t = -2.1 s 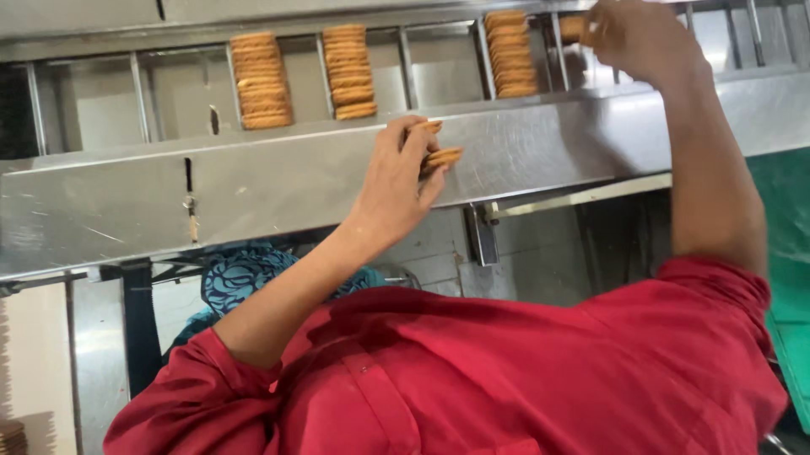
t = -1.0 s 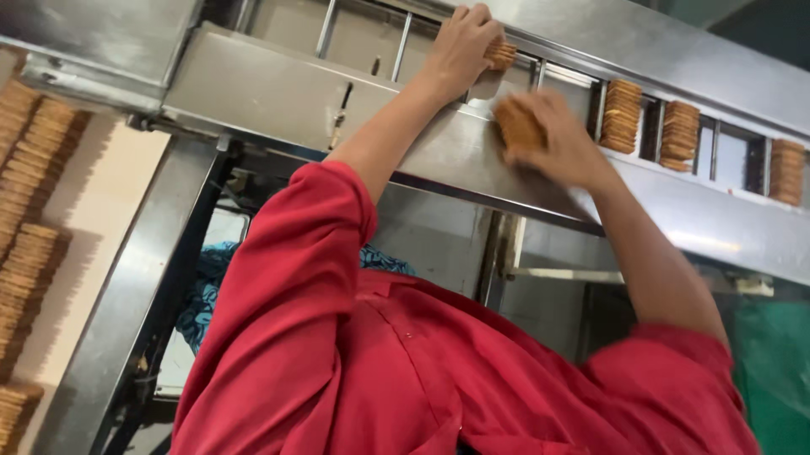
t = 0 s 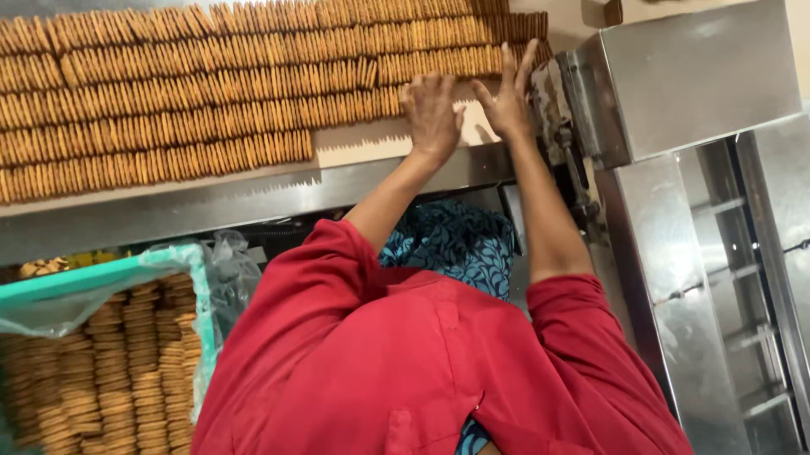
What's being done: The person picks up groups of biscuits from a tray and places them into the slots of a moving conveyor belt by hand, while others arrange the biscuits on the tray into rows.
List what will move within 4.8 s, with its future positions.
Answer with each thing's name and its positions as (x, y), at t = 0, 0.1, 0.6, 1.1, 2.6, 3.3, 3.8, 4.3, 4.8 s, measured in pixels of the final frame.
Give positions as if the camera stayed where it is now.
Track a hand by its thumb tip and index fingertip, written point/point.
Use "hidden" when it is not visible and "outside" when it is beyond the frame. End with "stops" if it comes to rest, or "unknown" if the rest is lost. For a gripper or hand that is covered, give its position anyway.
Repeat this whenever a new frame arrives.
stack of biscuits: (428, 100) (418, 104) (425, 120) (434, 131) hidden hidden hidden hidden hidden
stack of biscuits: (516, 58) (518, 63) (518, 75) (515, 117) hidden hidden hidden hidden hidden
stack of biscuits: hidden hidden hidden hidden (309, 133) (364, 157) (645, 169) outside hidden
stack of biscuits: hidden hidden hidden hidden (474, 46) (477, 87) (809, 310) outside hidden
left hand: (460, 116)/(450, 88) (447, 115)/(441, 87) (434, 152)/(423, 102) (439, 166)/(441, 112) (352, 131)/(325, 105) (385, 177)/(364, 131) (619, 198)/(655, 115) (709, 274)/(780, 224) (343, 135)/(283, 110)
right hand: (481, 90)/(510, 51) (483, 72)/(520, 38) (482, 91)/(499, 58) (480, 124)/(517, 88) (471, 114)/(472, 71) (463, 111)/(470, 65) (794, 325)/outside outside (432, 127)/(424, 85)

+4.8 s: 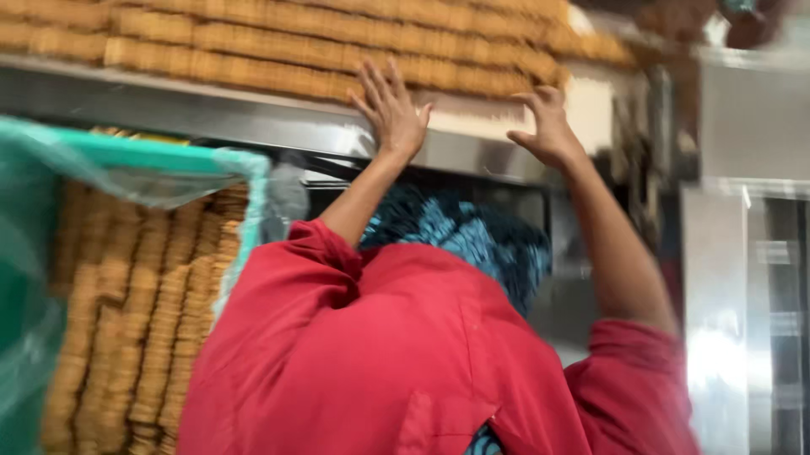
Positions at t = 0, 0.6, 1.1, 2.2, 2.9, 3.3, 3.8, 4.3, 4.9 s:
stack of biscuits: hidden (435, 140) (451, 141) (676, 217) outside outside hidden hidden hidden
stack of biscuits: hidden (545, 156) (548, 188) (792, 359) outside outside hidden hidden hidden
stack of biscuits: hidden hidden hidden hidden hidden (533, 117) (512, 139) (556, 131) outside
stack of biscuits: hidden hidden hidden hidden hidden (633, 112) (611, 131) (649, 245) outside
left hand: (443, 113)/(406, 68) (460, 165)/(451, 115) (472, 170)/(473, 121) (620, 224)/(657, 151) (704, 313)/(774, 287) (561, 182)/(574, 155) (517, 172)/(523, 119) (554, 168)/(574, 113) (772, 437)/outside
right hand: (520, 142)/(531, 104) (532, 159)/(552, 142) (548, 199)/(556, 171) (727, 363)/(767, 338) outside (576, 157)/(607, 121) (574, 137)/(608, 113) (613, 270)/(640, 244) outside

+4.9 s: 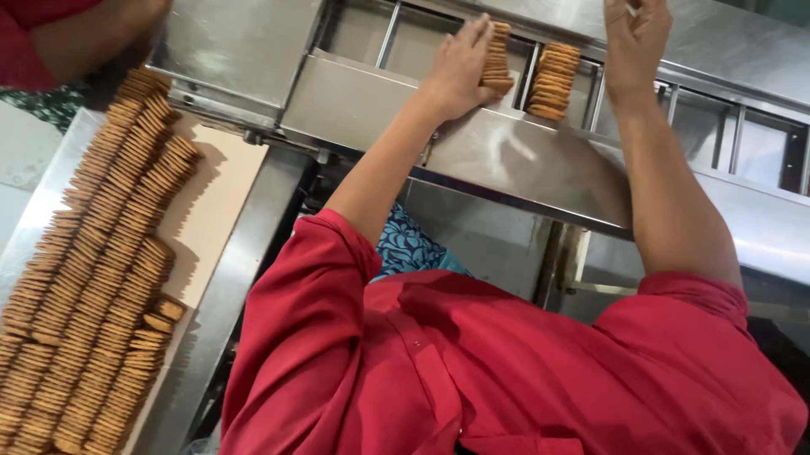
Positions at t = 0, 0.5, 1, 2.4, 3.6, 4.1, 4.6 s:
stack of biscuits: hidden (163, 326) (164, 354) (468, 43) hidden hidden hidden
stack of biscuits: hidden (181, 162) (216, 171) (532, 62) hidden hidden hidden
stack of biscuits: hidden hidden hidden hidden (180, 364) (239, 220) (400, 54)
stack of biscuits: hidden hidden hidden hidden (206, 248) (435, 47) (472, 70)
left hand: (505, 102)/(489, 16) (211, 261)/(140, 280) (209, 319)/(154, 326) (470, 81)/outside (216, 348)/(149, 360) (286, 219)/(201, 194) (403, 105)/(371, 25)
right hand: outside (327, 201)/(311, 191) (229, 194)/(200, 159) outside (215, 272)/(192, 253) (423, 87)/(412, 35) unknown

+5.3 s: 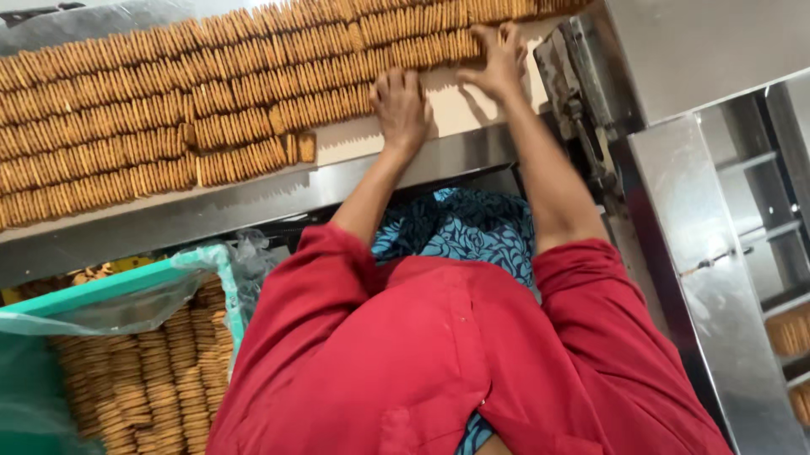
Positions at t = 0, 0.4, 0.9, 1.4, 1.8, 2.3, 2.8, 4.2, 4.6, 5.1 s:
stack of biscuits: (392, 96) (403, 128) (503, 143) outside outside hidden hidden hidden hidden hidden
stack of biscuits: (491, 43) (480, 84) (734, 194) outside outside hidden hidden hidden hidden hidden
stack of biscuits: hidden hidden hidden hidden hidden (309, 144) (345, 150) outside hidden hidden
stack of biscuits: hidden hidden hidden hidden hidden (462, 37) (467, 69) outside hidden hidden
left hand: (431, 106)/(418, 79) (427, 151)/(409, 105) (482, 161)/(476, 106) (744, 251)/outside (559, 180)/(581, 130) (344, 130)/(312, 103) (368, 168)/(330, 127) (705, 215)/(769, 165) (407, 192)/(400, 171) (348, 161)/(313, 142)
right hand: (462, 84)/(479, 36) (457, 104)/(470, 75) (696, 212)/(730, 178) unknown

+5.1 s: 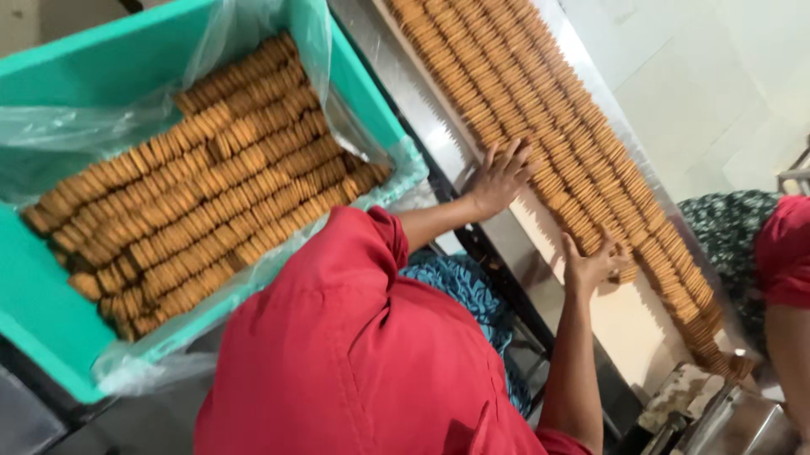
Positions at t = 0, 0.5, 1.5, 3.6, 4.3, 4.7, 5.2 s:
stack of biscuits: (509, 154) (510, 173) (515, 176) outside hidden hidden hidden
stack of biscuits: (590, 243) (590, 244) (573, 238) outside hidden hidden hidden
stack of biscuits: hidden hidden hidden hidden (566, 213) (559, 235) (553, 214)
stack of biscuits: hidden hidden hidden hidden (636, 276) (624, 284) (609, 289)
left hand: (524, 193)/(535, 160) (518, 195)/(514, 144) (513, 204)/(530, 159) outside (574, 244)/(590, 223) (567, 252)/(575, 219) (559, 237)/(557, 188)
right hand: (564, 239)/(599, 232) (572, 238)/(602, 232) (553, 244)/(575, 230) unknown

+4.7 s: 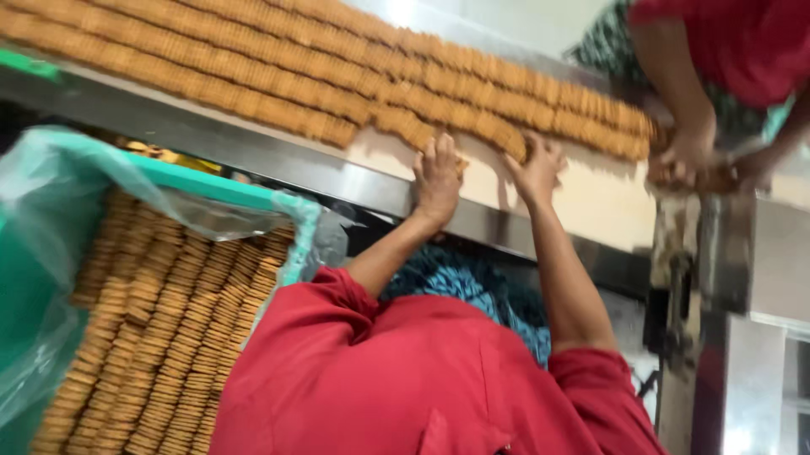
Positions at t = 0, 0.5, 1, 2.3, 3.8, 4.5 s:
stack of biscuits: (443, 154) (426, 140) (437, 158) (455, 153) outside hidden
stack of biscuits: (532, 149) (526, 161) (525, 176) (583, 202) hidden hidden
left hand: (464, 161)/(445, 130) (449, 153)/(413, 116) (453, 172)/(430, 126) (470, 176)/(468, 157) (747, 398)/outside (403, 166)/(362, 146)
right hand: (501, 162)/(526, 137) (513, 175)/(528, 154) (513, 187)/(528, 166) (573, 221)/(587, 189) outside (516, 202)/(527, 172)

